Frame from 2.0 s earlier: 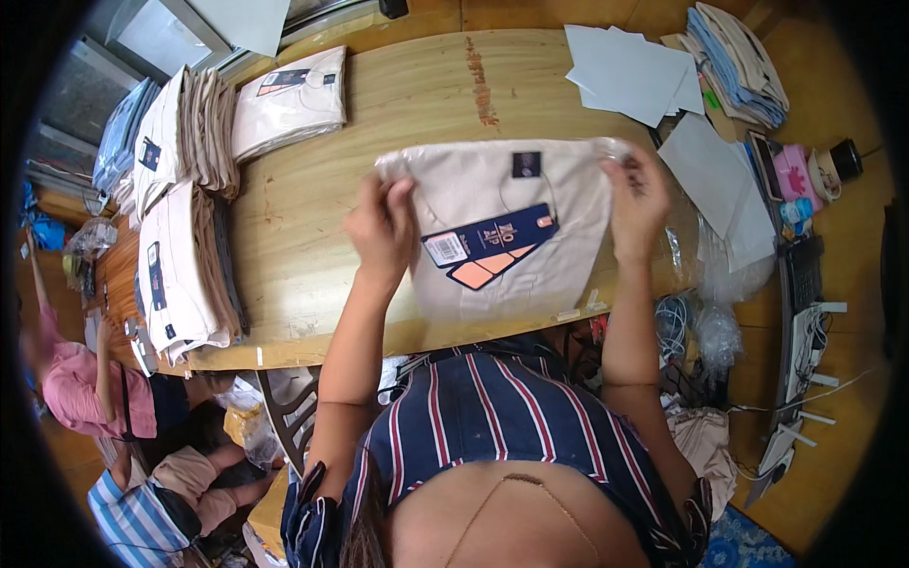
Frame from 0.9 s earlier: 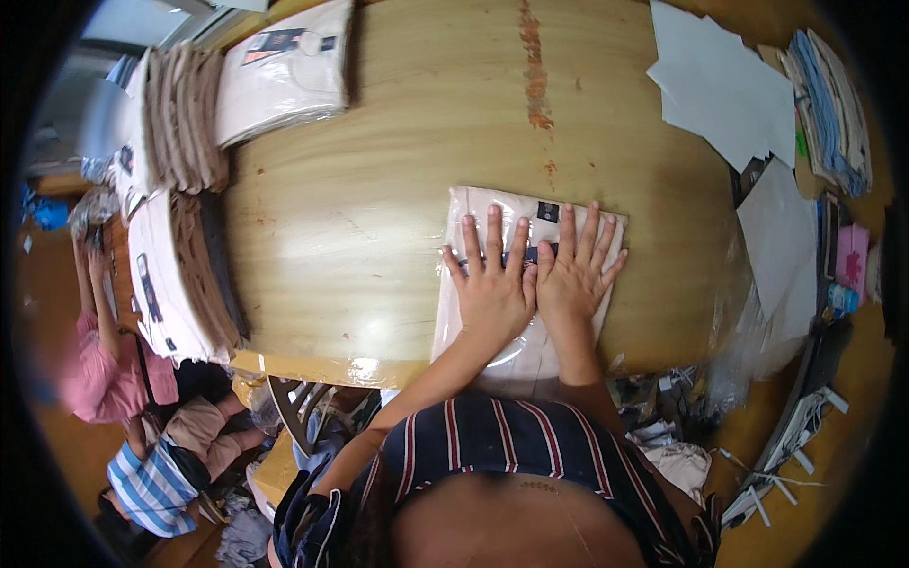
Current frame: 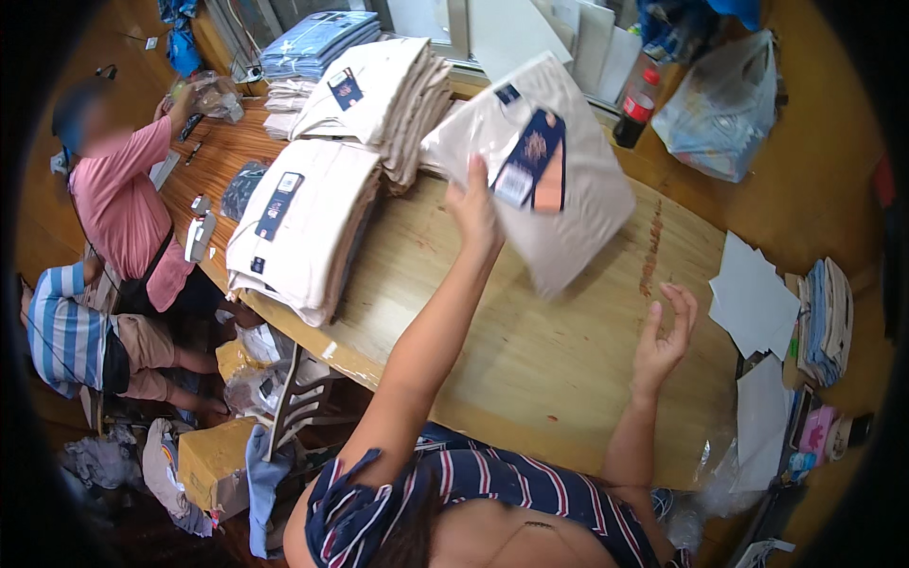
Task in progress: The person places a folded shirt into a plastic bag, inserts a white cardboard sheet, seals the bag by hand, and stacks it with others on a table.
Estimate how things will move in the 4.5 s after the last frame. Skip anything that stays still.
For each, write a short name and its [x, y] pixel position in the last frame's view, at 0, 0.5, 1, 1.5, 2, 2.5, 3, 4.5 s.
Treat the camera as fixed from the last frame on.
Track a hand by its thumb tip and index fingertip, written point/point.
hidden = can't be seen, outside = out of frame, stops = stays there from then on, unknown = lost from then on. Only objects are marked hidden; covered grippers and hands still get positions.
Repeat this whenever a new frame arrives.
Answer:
bagged cream shirt with navy and orange tags: [533, 168] [497, 132] [505, 134] stops
folded cream shirt with navy tag: [301, 220] [301, 220] [302, 224] [313, 218] [568, 352] [592, 372] [584, 363] [584, 363]
clear plastic bag: [750, 433] [750, 433] [750, 433] [750, 433] [750, 433] [728, 409] [688, 406] [683, 411]
white cardboard sheet: [760, 408] [760, 408] [760, 408] [760, 408] [760, 408] [740, 402] [703, 381] hidden
left hand: [474, 157]/[475, 151] [250, 238]/[235, 222] [259, 251]/[242, 250] [246, 245]/[228, 228] [480, 408]/[494, 379] [564, 405]/[598, 383] [643, 442]/[678, 411] unknown
right hand: [658, 304]/[665, 284] [500, 195]/[514, 182] [364, 169]/[376, 166] [333, 263]/[340, 225] [591, 404]/[602, 381] [679, 418]/[683, 404] [674, 479]/[687, 466] [659, 469]/[659, 467]

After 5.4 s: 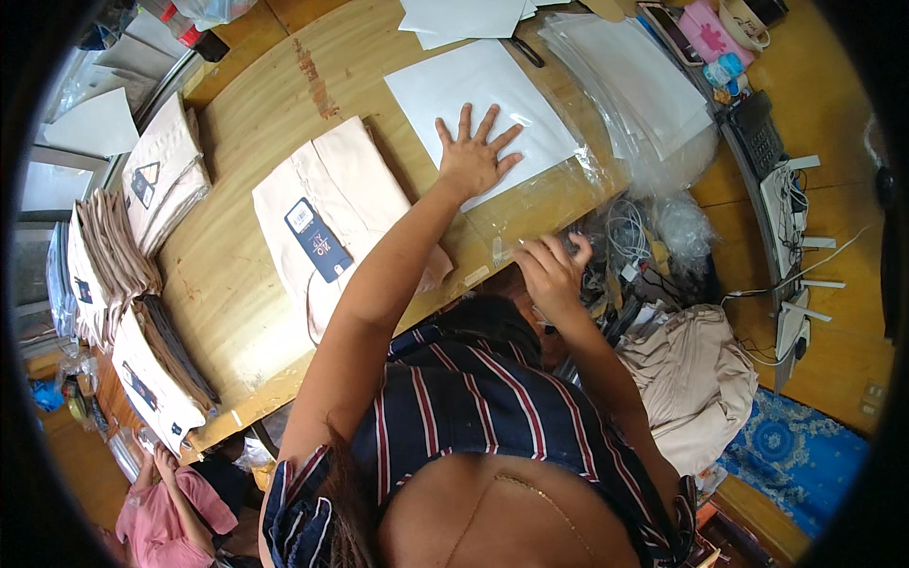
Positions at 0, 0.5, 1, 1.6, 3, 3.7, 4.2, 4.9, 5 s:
clear plastic bag: [490, 149] [493, 182] [525, 151] [302, 256] [160, 272] [188, 113] [268, 123] [276, 150] [274, 152]
white cardboard sheet: hidden [476, 163] [518, 150] [353, 232] outside stops
right hand: [525, 263]/[519, 255] [584, 246]/[576, 234] [580, 235]/[585, 221] [411, 186]/[404, 173] [320, 240]/[334, 268] [327, 29]/[317, 7] [371, 112]/[359, 115] [398, 145]/[397, 139] [399, 148]/[398, 142]

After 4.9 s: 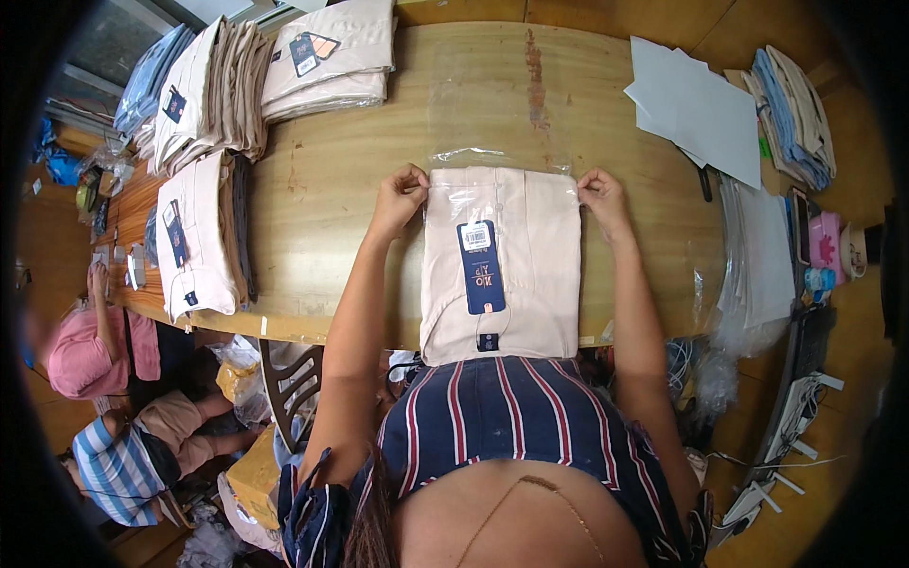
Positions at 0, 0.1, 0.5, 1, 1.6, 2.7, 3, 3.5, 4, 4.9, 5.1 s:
folded cream shirt with navy tag: [501, 264] [501, 264] [501, 264] [501, 201] [524, 267] [551, 194] [550, 194] [553, 199] [554, 193] [574, 266] [562, 275]
clear plastic bag: [500, 128] [500, 129] [500, 185] [500, 219] [543, 262] [541, 217] [544, 197] [548, 201] [549, 193] [568, 259] [557, 274]
left hand: [424, 190]/[427, 185] [426, 193]/[427, 191] [424, 267]/[419, 268] [438, 306]/[438, 304] [595, 200]/[584, 172] [474, 276]/[478, 270] [470, 211]/[470, 227] [457, 216]/[454, 209] [516, 256]/[487, 204] [515, 196]/[488, 179] [575, 233]/[558, 194]
right hand: [575, 189]/[579, 184] [576, 193]/[579, 189] [580, 270]/[582, 268] [593, 259]/[591, 257] [598, 342]/[596, 323] [604, 301]/[602, 298] [618, 245]/[611, 251] [621, 239]/[631, 215] [610, 241]/[618, 212] [664, 200]/[677, 186] [607, 209]/[629, 181]

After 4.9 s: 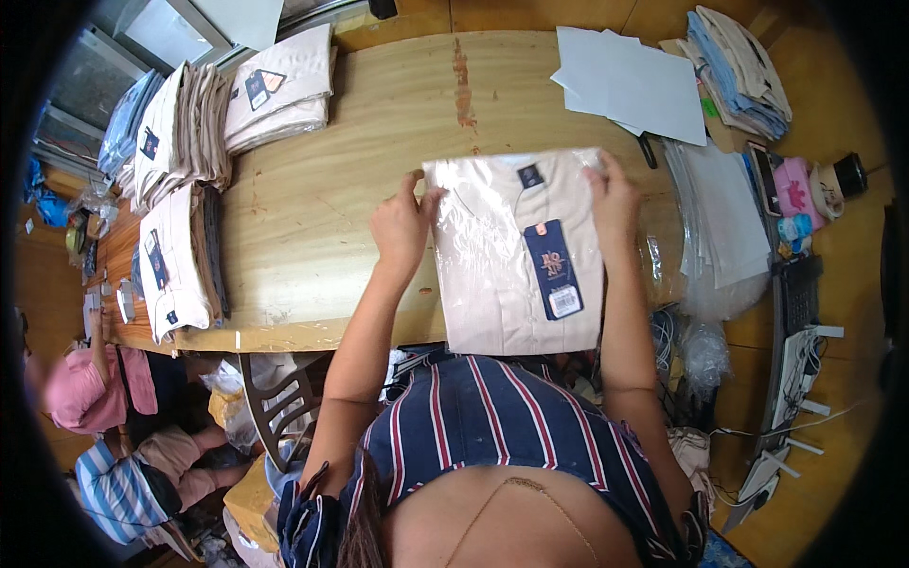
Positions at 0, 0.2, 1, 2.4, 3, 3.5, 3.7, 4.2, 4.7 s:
folded cream shirt with navy tag: [518, 253] [510, 266] [512, 269] [276, 77] stops
folded cream shirt with navy tag: [172, 261] [172, 261] [172, 261] [172, 261] [185, 263] [178, 266] [179, 262] [380, 233] [379, 227]
clear plastic bag: [518, 250] [510, 266] [512, 269] [276, 77] stops
clear plastic bag: [720, 220] [720, 220] [720, 220] [720, 220] [720, 220] [720, 220] [720, 220] [720, 220] [661, 227]
white cardboard sheet: [729, 210] [729, 210] [729, 210] [729, 210] [729, 210] [729, 210] [729, 210] [729, 210] [664, 210]
left hand: [442, 190]/[417, 179] [511, 219]/[489, 184] [519, 242]/[504, 208] [196, 138]/[199, 136] [173, 314]/[160, 318] [159, 314]/[147, 307] [161, 323]/[159, 320] [341, 303]/[328, 289] [489, 266]/[489, 233]
right hand: [592, 169]/[605, 154] [541, 191]/[559, 160] unknown

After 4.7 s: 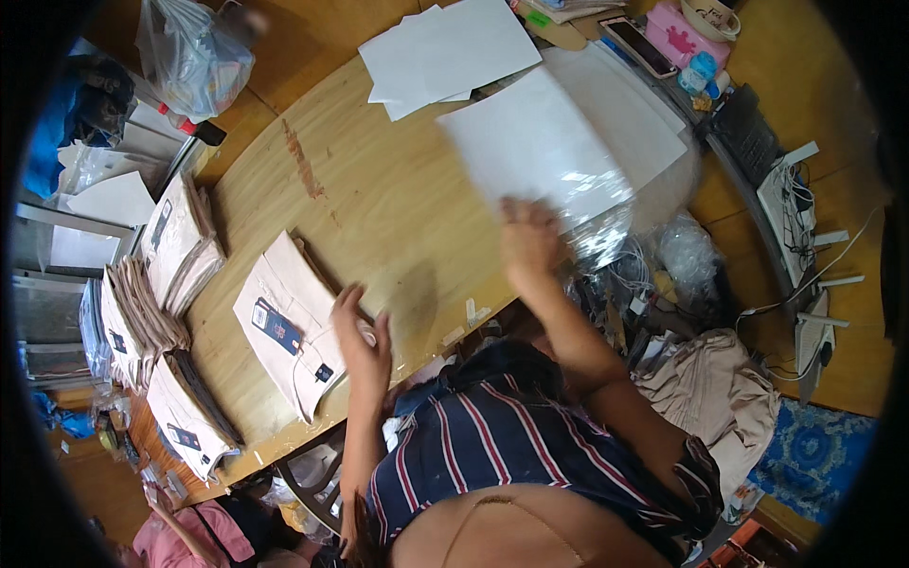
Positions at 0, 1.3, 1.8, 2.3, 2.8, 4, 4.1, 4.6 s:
clear plastic bag: [543, 168] [442, 209] [440, 214] [430, 221] hidden [421, 226] [428, 223] [448, 221]
white cardboard sheet: [534, 149] hidden hidden [404, 193] hidden [395, 191] [404, 188] [404, 190]
right hand: [505, 227]/[507, 202] [537, 241]/[536, 239] [541, 290]/[547, 265] [480, 267]/[481, 263] [476, 283]/[468, 256] [706, 407]/[714, 388] [749, 429]/[762, 414] unknown

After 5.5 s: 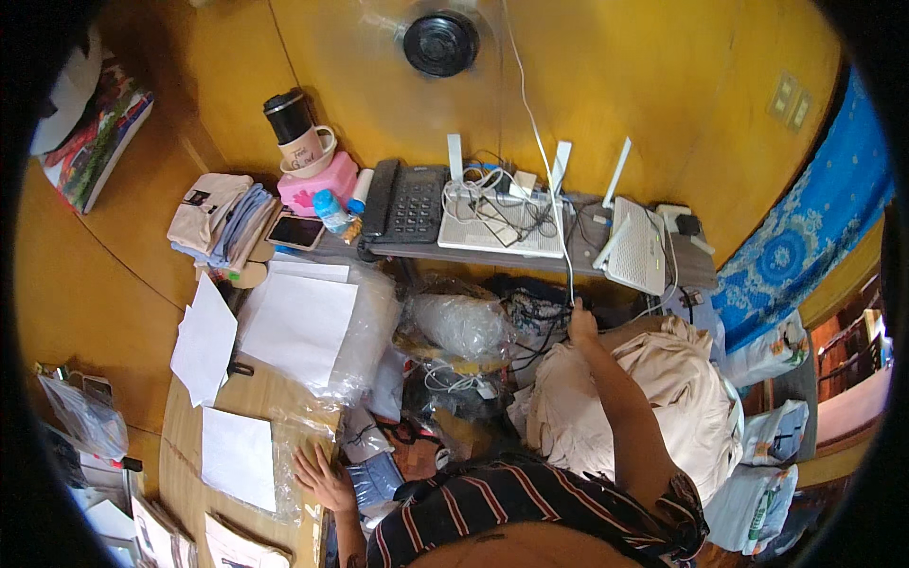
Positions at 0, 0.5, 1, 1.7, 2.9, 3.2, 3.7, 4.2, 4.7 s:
five-blade fan with black hub: [440, 44] [440, 44] [440, 44] [440, 50] [443, 52] [416, 48] [371, 18] outside outside
left hand: [334, 463]/[313, 445] [341, 467]/[313, 450] [319, 462]/[293, 454] [324, 459]/[302, 449] stops
right hand: [573, 314]/[574, 304] [593, 343]/[593, 320] outside outside outside outside outside outside outside

